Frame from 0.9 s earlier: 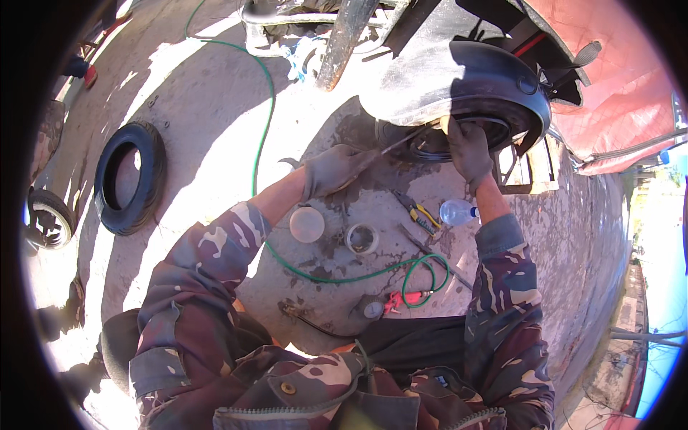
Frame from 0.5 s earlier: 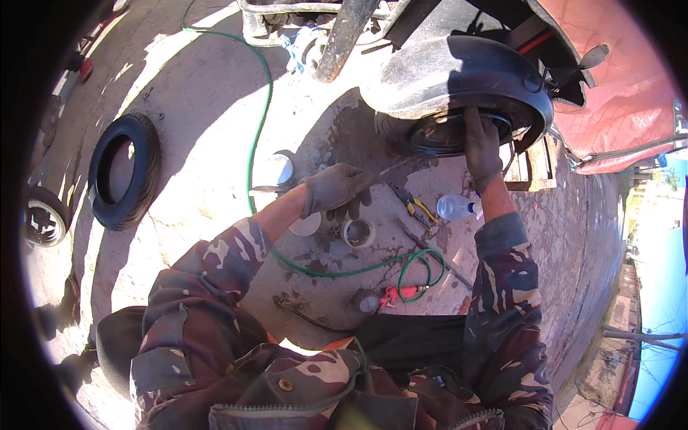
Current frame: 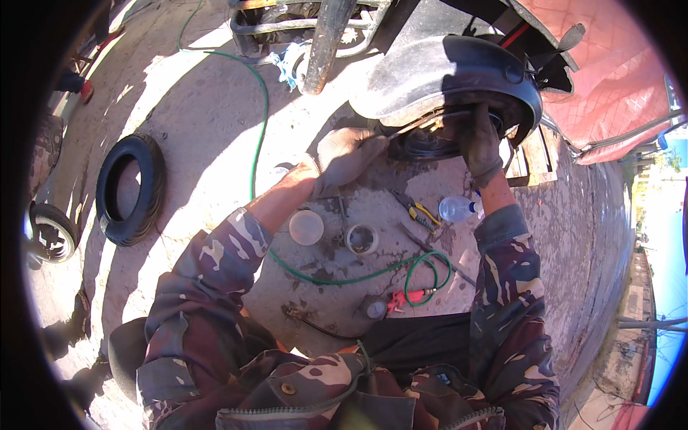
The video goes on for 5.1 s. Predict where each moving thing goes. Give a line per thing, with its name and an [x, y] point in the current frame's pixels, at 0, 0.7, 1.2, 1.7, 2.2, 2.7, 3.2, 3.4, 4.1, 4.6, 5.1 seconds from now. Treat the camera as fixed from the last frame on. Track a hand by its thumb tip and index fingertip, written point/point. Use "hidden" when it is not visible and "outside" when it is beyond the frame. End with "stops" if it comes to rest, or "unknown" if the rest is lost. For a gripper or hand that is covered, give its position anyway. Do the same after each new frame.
long metal tire lever: [406, 129] [394, 152] [404, 128] [410, 125] [416, 122] [419, 121] [421, 121] [392, 136] [411, 125] [383, 153] hidden
left hand: [383, 142]/[380, 160] [370, 166]/[365, 178] [380, 138]/[372, 160] [359, 195]/[355, 211] [393, 136]/[379, 150] [360, 189]/[352, 201] [395, 133]/[382, 147] [376, 149]/[363, 154] [384, 143]/[375, 152] [366, 160]/[360, 164] [362, 173]/[352, 175]
right hand: [452, 127]/[471, 98] [491, 105]/[459, 103] [485, 109]/[463, 99] [472, 106]/[466, 95] [507, 106]/[472, 102] [513, 110]/[480, 100] [512, 111]/[477, 105] [511, 108]/[473, 104] [511, 111]/[481, 108] [506, 110]/[485, 108] [491, 114]/[483, 100]

